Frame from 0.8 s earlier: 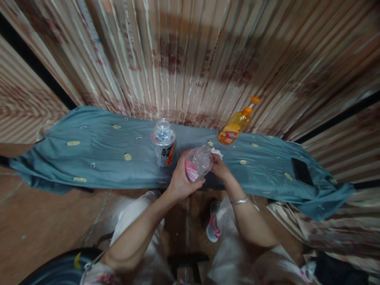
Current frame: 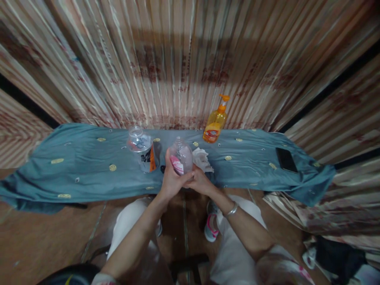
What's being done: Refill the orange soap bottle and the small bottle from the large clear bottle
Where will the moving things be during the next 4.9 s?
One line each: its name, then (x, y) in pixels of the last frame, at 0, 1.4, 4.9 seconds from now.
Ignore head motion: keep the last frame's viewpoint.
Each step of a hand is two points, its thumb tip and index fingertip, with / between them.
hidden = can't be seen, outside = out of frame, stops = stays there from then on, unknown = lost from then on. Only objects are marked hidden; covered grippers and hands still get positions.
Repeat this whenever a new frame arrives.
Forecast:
large clear bottle with orange and black label: (142, 150) (147, 142) (168, 135)
small clear bottle with pink label: (180, 158) (196, 142) (200, 146)
white tissue: (202, 160) (196, 165) (196, 164)
left hand: (195, 172)/(171, 147) (158, 167)/(146, 157) (147, 133)/(156, 136)
right hand: (176, 185)/(176, 165) (185, 156)/(189, 149) (195, 158)/(201, 151)

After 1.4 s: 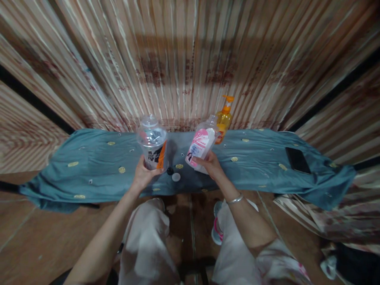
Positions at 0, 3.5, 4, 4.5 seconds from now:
large clear bottle with orange and black label: (153, 145) (173, 137) (176, 139) (179, 141)
small clear bottle with pink label: (201, 143) (205, 147) stops
left hand: (164, 169)/(153, 159) (153, 136)/(162, 139) unknown
right hand: (190, 158)/(194, 151) (201, 159)/(206, 152) stops

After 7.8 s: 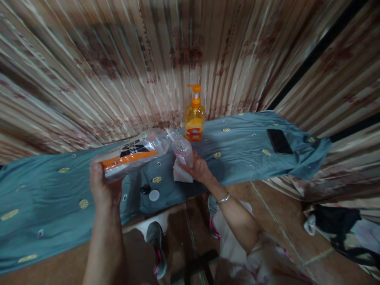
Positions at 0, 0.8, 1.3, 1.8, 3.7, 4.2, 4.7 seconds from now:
large clear bottle with orange and black label: (132, 154) (126, 154) (123, 155) hidden (143, 153) (146, 154) (149, 155)
left hand: (101, 160)/(109, 157) (94, 164)/(99, 159) (90, 164)/(96, 159) unknown

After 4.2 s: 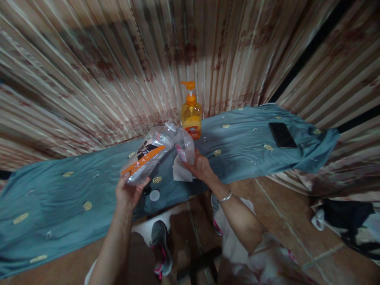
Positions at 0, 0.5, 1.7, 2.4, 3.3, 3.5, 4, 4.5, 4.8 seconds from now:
large clear bottle with orange and black label: (144, 155) (147, 156) (135, 160) (132, 157) (130, 156) (129, 155) (128, 154) (130, 153) (131, 152)

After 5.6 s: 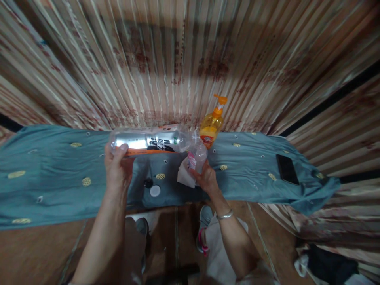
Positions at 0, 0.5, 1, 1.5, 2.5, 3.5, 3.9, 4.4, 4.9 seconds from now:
left hand: (130, 144)/(122, 142) (129, 143)/(121, 141) (132, 142)/(122, 141) (129, 142)/(116, 131) (128, 143)/(114, 132) (127, 142)/(115, 129) (128, 140)/(116, 127) (129, 140)/(116, 124) (130, 140)/(115, 122)

